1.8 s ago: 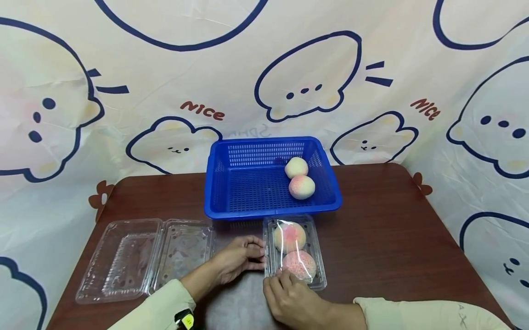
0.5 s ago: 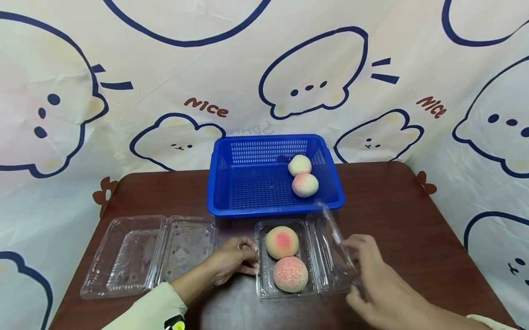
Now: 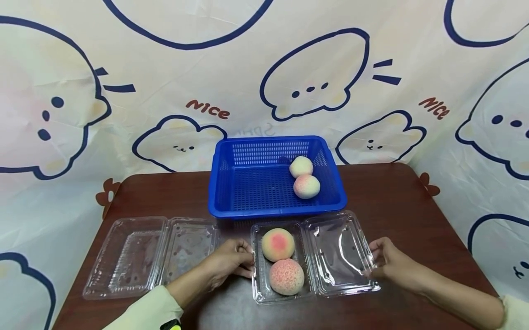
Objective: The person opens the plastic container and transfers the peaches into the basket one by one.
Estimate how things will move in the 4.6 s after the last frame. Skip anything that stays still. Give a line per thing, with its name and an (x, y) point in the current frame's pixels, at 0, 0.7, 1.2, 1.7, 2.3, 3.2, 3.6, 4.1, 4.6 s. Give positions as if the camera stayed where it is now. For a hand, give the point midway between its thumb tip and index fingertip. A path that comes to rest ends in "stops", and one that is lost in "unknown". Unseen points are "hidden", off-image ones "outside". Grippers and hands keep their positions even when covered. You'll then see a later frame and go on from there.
pink speckled peach: (287, 277) (287, 277) (287, 277) (287, 277) (285, 275) (283, 273) (280, 265) (279, 240) (284, 213)
right hand: (363, 262) (350, 268) (347, 262) (290, 261) (267, 274) (276, 279) (273, 273) (272, 246) (274, 220)

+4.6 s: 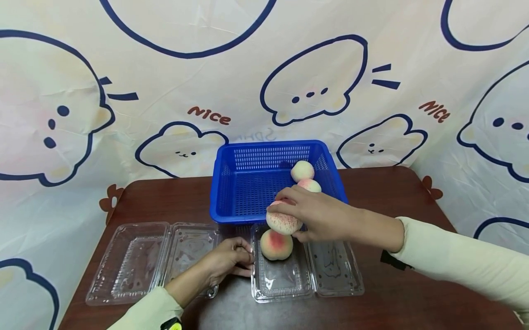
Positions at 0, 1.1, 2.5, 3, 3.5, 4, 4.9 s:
pink speckled peach: (284, 217) (288, 188) (280, 160) (281, 164) (278, 172) (280, 176) (279, 177)
right hand: (275, 224) (278, 194) (270, 163) (268, 166) (267, 174) (269, 179) (268, 179)

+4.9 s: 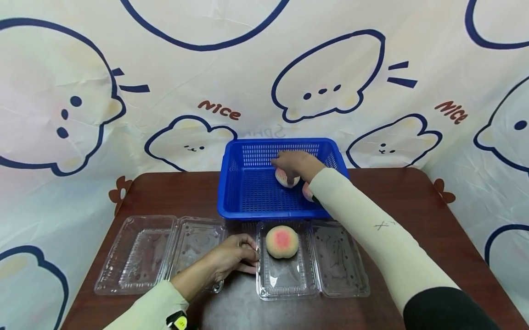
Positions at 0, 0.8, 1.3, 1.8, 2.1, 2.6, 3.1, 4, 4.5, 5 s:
yellow peach with red blush: (282, 242) (282, 242) (282, 242) (282, 242) (281, 242) (282, 243) (281, 246) (282, 240) (282, 227) (284, 208)
right hand: (276, 177) (267, 169) (264, 210) (270, 243) (271, 251) (272, 249) (271, 255) (271, 244) (270, 228) (273, 209)

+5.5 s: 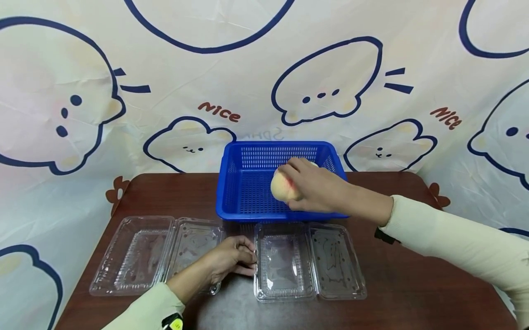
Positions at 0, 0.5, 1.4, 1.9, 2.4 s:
yellow peach with red blush: (286, 186) (288, 175) (288, 184) (286, 189) hidden
right hand: (277, 188) (281, 176) (280, 185) (277, 191) unknown

